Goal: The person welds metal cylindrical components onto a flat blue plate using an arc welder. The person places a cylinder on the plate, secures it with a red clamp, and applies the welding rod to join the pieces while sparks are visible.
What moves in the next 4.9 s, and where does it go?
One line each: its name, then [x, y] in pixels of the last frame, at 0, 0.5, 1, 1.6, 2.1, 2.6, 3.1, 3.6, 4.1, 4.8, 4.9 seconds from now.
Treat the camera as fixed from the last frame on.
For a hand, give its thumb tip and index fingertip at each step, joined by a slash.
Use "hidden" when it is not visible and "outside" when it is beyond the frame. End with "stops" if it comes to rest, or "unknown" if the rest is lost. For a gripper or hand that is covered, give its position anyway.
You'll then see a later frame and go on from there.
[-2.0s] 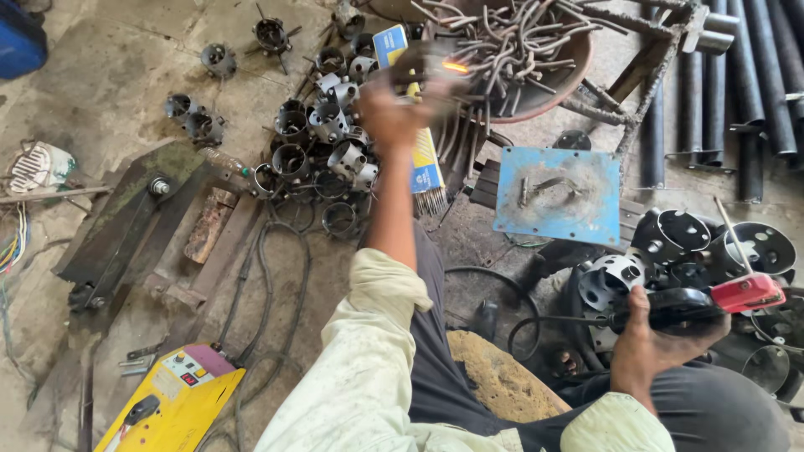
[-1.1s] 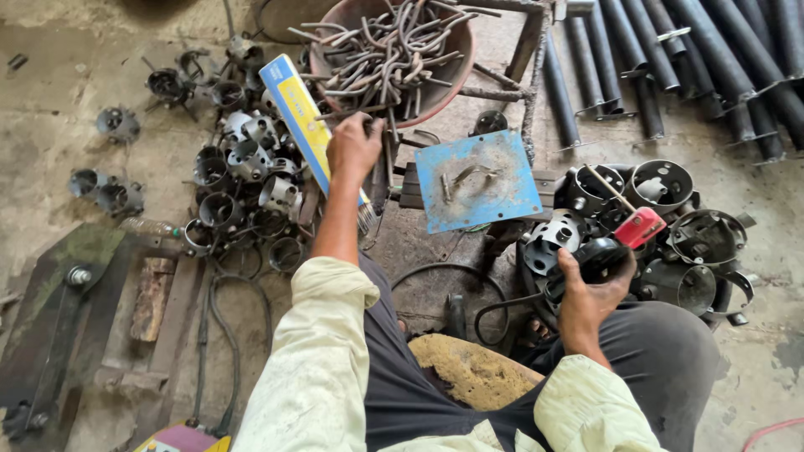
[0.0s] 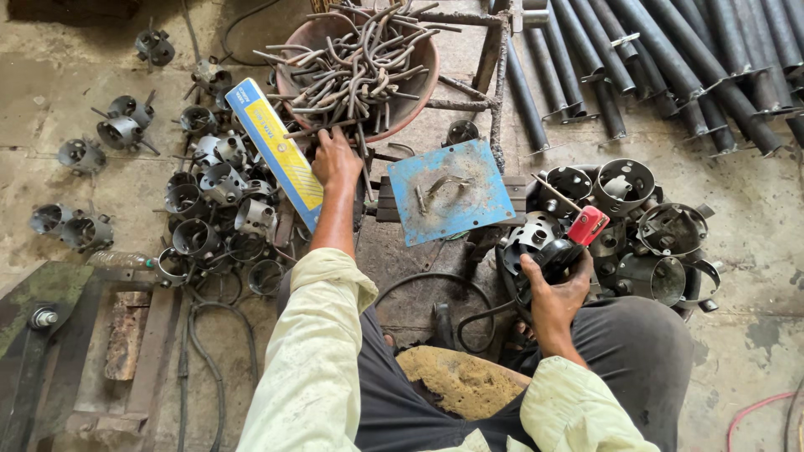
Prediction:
red and black electrode holder: [568, 246] [573, 240] [584, 246] [589, 248] [741, 322] [737, 299] [700, 281] [689, 279] [688, 270] [635, 262] [607, 263]
perforated metal cylinder: [564, 191] [564, 191] [564, 191] [564, 191] [564, 191] [629, 207] [508, 179] [455, 186] [472, 189] stops
bent metal rod: hidden [339, 139] [458, 175] [451, 179] [464, 189] [464, 189] [462, 197] [461, 206] [473, 197] [493, 202] [493, 206]
left hand: [353, 160]/[334, 135] [345, 143]/[335, 137] [433, 180]/[441, 170] [433, 184]/[445, 170] [569, 257]/[595, 225] [594, 215]/[606, 215] [476, 202]/[479, 191] [482, 197]/[472, 195] [487, 205]/[454, 137] [453, 223]/[473, 156] [451, 226]/[475, 157]
right hand: [523, 257]/[569, 240] [524, 255]/[574, 237] [534, 255]/[579, 242] [542, 257]/[584, 244] [765, 314]/[742, 307] [740, 295]/[733, 294] [702, 275]/[696, 275] [685, 272]/[682, 272] [683, 268]/[676, 265] [603, 265]/[627, 255] [561, 270]/[614, 259]

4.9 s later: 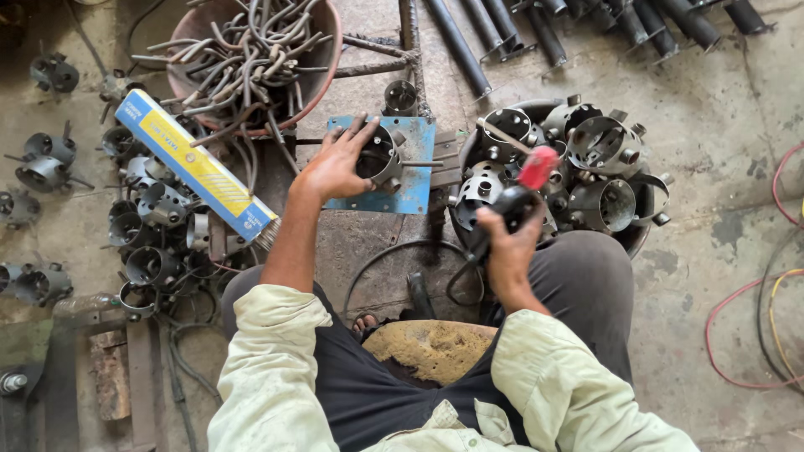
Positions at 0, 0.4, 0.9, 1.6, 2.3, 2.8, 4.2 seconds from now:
red and black electrode holder: [521, 195] [465, 215] [451, 216] [440, 216] [433, 223] [437, 216] [436, 212]
left hand: [371, 194]/[377, 116] [371, 194]/[373, 118] [368, 194]/[372, 120] [371, 198]/[370, 119] [370, 197]/[368, 122] [373, 198]/[369, 121] [378, 192]/[377, 145]
right hand: [479, 213]/[528, 189] [428, 241]/[472, 210] [419, 244]/[457, 206] [411, 245]/[449, 202] [408, 247]/[435, 214] [408, 243]/[446, 201] [408, 240]/[445, 199]

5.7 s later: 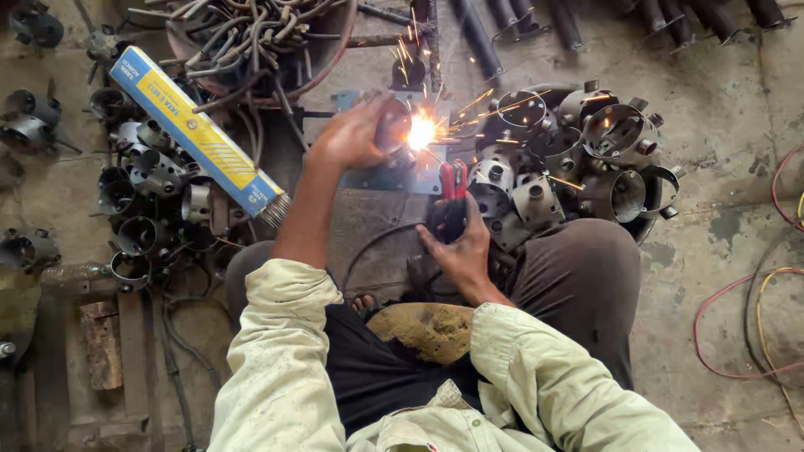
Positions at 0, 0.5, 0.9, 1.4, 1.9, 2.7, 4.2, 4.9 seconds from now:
red and black electrode holder: [451, 201] [480, 187] [476, 187] [486, 185] [485, 185] [481, 147] [453, 180] [453, 177]
bent metal rod: [428, 143] [428, 143] [428, 143] [382, 111] [420, 127] [425, 144] [428, 128] [430, 130]
left hand: [392, 161]/[387, 91] [390, 167]/[386, 90] [387, 169]/[387, 89] [407, 124]/[359, 70] [395, 150]/[377, 80] [390, 158]/[377, 85] [396, 149]/[366, 84] [394, 150]/[370, 83]
right hand: [421, 229]/[455, 187] [440, 210]/[483, 176] [438, 211]/[478, 180] [443, 209]/[484, 178] [446, 212]/[487, 180] [467, 152]/[483, 135] [427, 208]/[461, 167] [428, 207]/[464, 166]

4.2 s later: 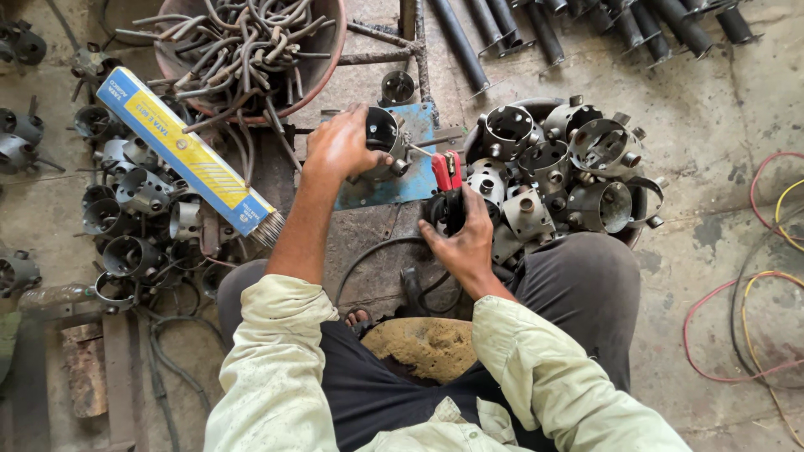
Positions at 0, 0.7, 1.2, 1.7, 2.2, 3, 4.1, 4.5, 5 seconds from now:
left hand: [390, 165]/[359, 102] [389, 166]/[363, 101] [389, 166]/[363, 100] [393, 164]/[366, 98] [385, 165]/[363, 101] [381, 154]/[364, 111] [386, 162]/[361, 99] [391, 165]/[362, 99] [372, 152]/[363, 106]

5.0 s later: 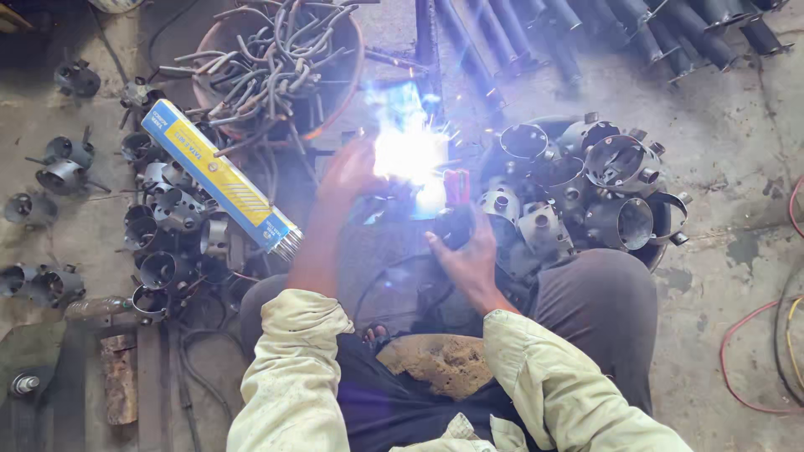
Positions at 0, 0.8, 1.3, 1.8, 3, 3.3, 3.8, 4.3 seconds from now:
left hand: [385, 172]/[377, 130] [400, 180]/[379, 120] [400, 181]/[379, 123] [399, 176]/[377, 122] [401, 183]/[377, 120] [390, 169]/[380, 125] [396, 175]/[384, 137] [399, 177]/[379, 118]

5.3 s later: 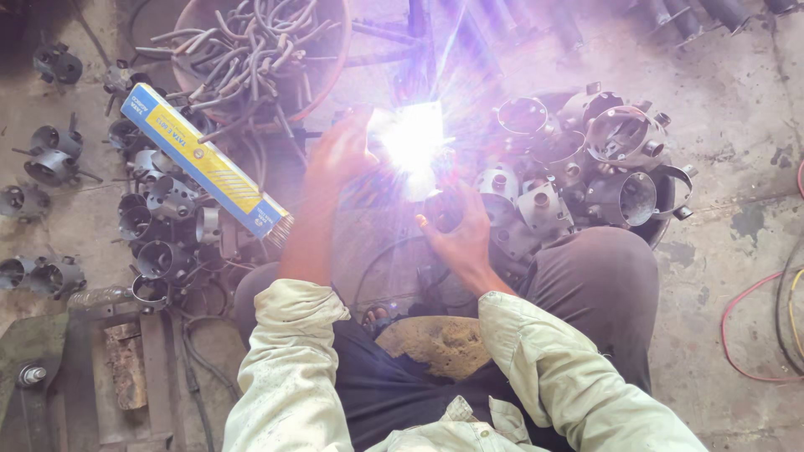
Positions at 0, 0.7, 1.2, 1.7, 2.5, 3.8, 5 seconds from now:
red and black electrode holder: [445, 192] [448, 186] [443, 186] [495, 165] [499, 160] [514, 170] [531, 163]
perforated metal cylinder: [384, 141] [387, 140] [383, 141] [377, 144] [355, 144] outside outside
left hand: [386, 161]/[370, 111] [390, 167]/[366, 105] [383, 159]/[365, 108] [396, 170]/[358, 100] [388, 176]/[353, 94] [117, 123]/[123, 114] [378, 131]/[377, 115]
right hand: [421, 218]/[447, 176] [422, 215]/[452, 177] [419, 217]/[450, 176] [461, 188]/[486, 170] [470, 179]/[492, 161] [494, 176]/[507, 162] [510, 170]/[523, 160]

